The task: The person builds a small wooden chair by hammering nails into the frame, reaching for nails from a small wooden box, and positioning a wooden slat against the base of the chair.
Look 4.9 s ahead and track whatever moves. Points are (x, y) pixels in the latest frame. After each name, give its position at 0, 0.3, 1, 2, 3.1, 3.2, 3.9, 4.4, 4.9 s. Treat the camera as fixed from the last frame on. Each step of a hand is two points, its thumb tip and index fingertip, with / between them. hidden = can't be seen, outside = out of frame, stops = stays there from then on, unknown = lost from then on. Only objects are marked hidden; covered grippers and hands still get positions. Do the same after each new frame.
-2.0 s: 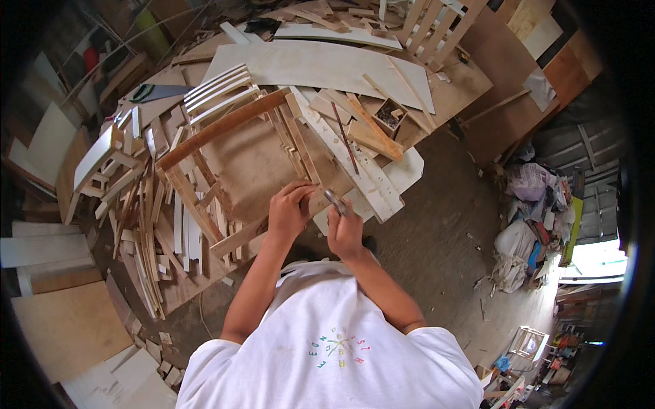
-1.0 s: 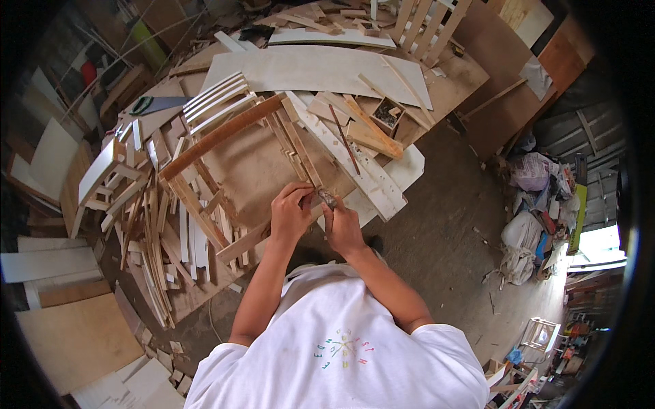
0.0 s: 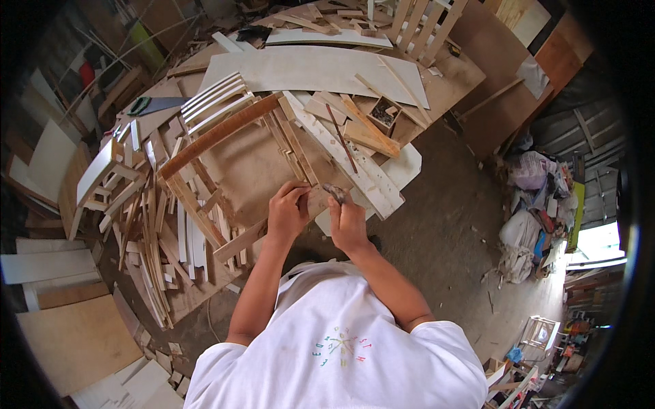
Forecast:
metal hammer with wooden handle: (336, 194) (333, 197) (330, 194) (336, 196) (336, 196) (334, 195) (341, 185) stops
flat wooden slat: (265, 227) (265, 228) (265, 227) (267, 225) (273, 217) (269, 221) (273, 221) (279, 225) (280, 225)
left hand: (303, 194)/(310, 190) (305, 196)/(310, 192) (305, 195)/(310, 191) (303, 194)/(309, 189) (239, 241)/(228, 231) (228, 249)/(215, 241) (226, 258)/(216, 253) (239, 257)/(221, 253) (235, 254)/(223, 254)
right hand: (328, 199)/(329, 195) (327, 202)/(330, 199) (326, 198)/(331, 198) (320, 201)/(325, 189) (324, 199)/(325, 189) (324, 199)/(324, 189) (331, 193)/(329, 185) (332, 198)/(335, 184) (330, 194)/(336, 180)

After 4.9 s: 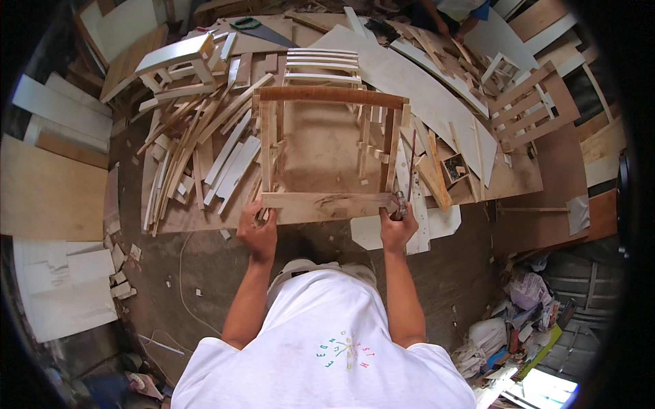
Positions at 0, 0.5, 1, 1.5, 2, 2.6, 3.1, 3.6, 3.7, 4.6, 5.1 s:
metal hammer with wooden handle: (399, 207) (400, 204) (398, 204) (396, 206) (405, 206) (394, 218) (401, 218) (393, 212) (397, 210) (420, 228) (460, 187)
flat wooden slat: (327, 206) (330, 206) (329, 205) (327, 203) (345, 201) (331, 202) (329, 204) (329, 204) (330, 202) (338, 200) (338, 200)
left hand: (270, 206)/(260, 200) (273, 207)/(263, 200) (272, 208)/(263, 200) (271, 208)/(260, 200) (355, 211)/(353, 201) (362, 201)/(355, 194) (363, 200)/(357, 195) (363, 199)/(356, 196) (362, 199)/(357, 195) (403, 219)/(414, 210) (440, 186)/(442, 181)
right hand: (382, 205)/(394, 197) (384, 206)/(393, 197) (383, 205)/(389, 209) (378, 207)/(389, 196) (402, 212)/(393, 208) (385, 222)/(384, 218) (390, 219)/(390, 216) (389, 214)/(392, 210) (391, 214)/(393, 211) (411, 222)/(410, 230) (453, 186)/(456, 186)

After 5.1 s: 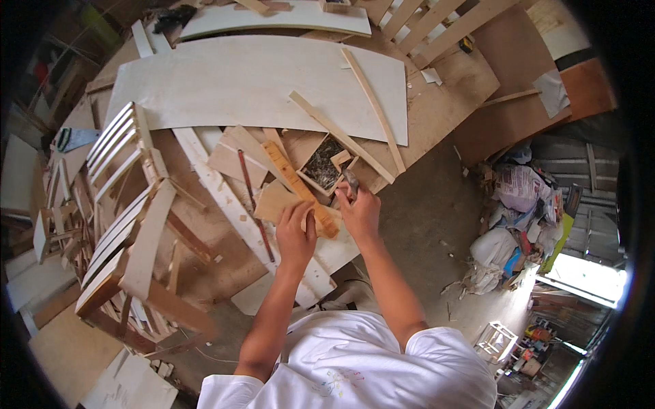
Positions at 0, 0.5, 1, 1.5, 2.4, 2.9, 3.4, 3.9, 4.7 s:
metal hammer with wooden handle: (351, 186) (328, 166) (328, 164) (346, 162) (327, 157) (347, 154) (350, 157) (340, 215) (308, 285)
small metal nail: hidden hidden hidden hidden hidden (332, 169) (322, 174) (312, 234) (287, 305)
left hand: (310, 213)/(311, 204) (316, 185)/(315, 173) (310, 183)/(307, 168) (312, 182)/(308, 169) (312, 182)/(308, 168) (327, 169)/(325, 166) (313, 172)/(315, 170) (305, 236)/(305, 230) (285, 312)/(281, 310)
right hand: (337, 192)/(344, 188) (331, 175)/(336, 167) (327, 170)/(333, 162) (336, 174)/(342, 172) (328, 164)/(334, 161) (333, 167)/(350, 171) (334, 169)/(344, 170) (314, 236)/(322, 225) (293, 303)/(298, 297)

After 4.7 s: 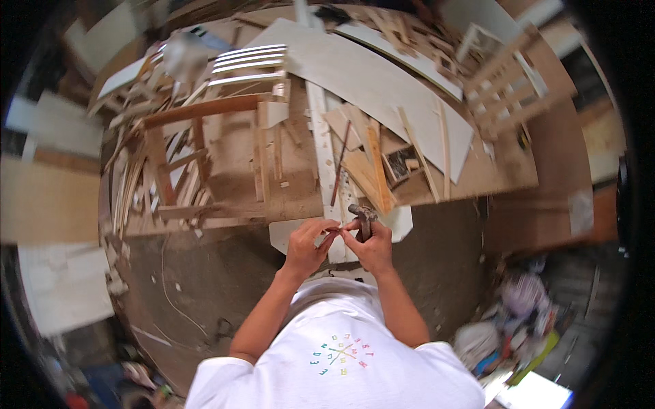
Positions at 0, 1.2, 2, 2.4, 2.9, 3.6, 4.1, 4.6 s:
metal hammer with wooden handle: (364, 221) (200, 228) (323, 245) (409, 201) (403, 173) (390, 170) (389, 170) (405, 171)
small metal nail: (339, 229) (174, 218) (308, 244) (393, 205) hidden hidden hidden hidden
left hand: (334, 234)/(336, 226) (173, 222)/(172, 218) (302, 243)/(303, 238) (387, 205)/(386, 201) (383, 180)/(383, 159) (386, 181)/(383, 163) (383, 178)/(382, 162) (374, 176)/(385, 163)
right hand: (343, 232)/(349, 229) (188, 234)/(196, 225) (304, 245)/(305, 242) (396, 202)/(396, 200) (399, 177)/(403, 173) (394, 178)/(397, 171) (391, 176)/(394, 171) (395, 174)/(399, 175)

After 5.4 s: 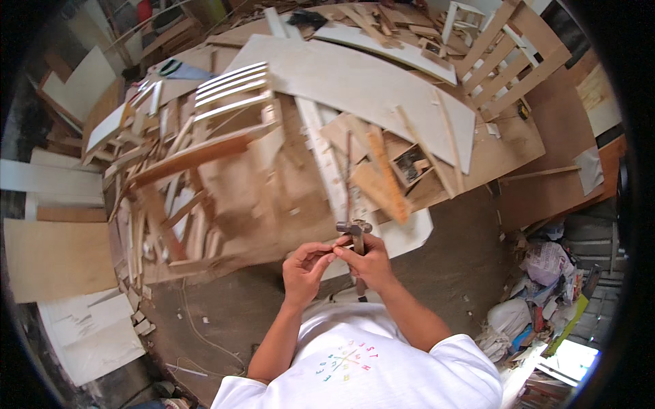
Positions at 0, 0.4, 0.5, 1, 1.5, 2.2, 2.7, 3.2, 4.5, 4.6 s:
metal hammer with wooden handle: (357, 240) (245, 287) (231, 281) (215, 277) (217, 308) (197, 275) (200, 273) (222, 274) (218, 286) (216, 286)
small metal nail: (334, 248) (229, 293) (216, 285) (186, 259) (187, 260) (189, 259) (188, 259) hidden hidden hidden
left hand: (331, 257)/(328, 247) (230, 302)/(222, 286) (214, 294)/(206, 283) (187, 265)/(180, 258) (187, 261)/(181, 260) (194, 261)/(180, 250) (193, 260)/(180, 249) (186, 263)/(188, 245) (187, 261)/(191, 252) (186, 262)/(190, 252)
right hand: (336, 250)/(338, 244) (230, 297)/(234, 290) (220, 293)/(223, 285) (208, 292)/(211, 272) (207, 315)/(216, 297) (195, 289)/(203, 272) (197, 288)/(208, 272) (201, 272)/(218, 271) (208, 289)/(214, 277) (204, 289)/(212, 277)

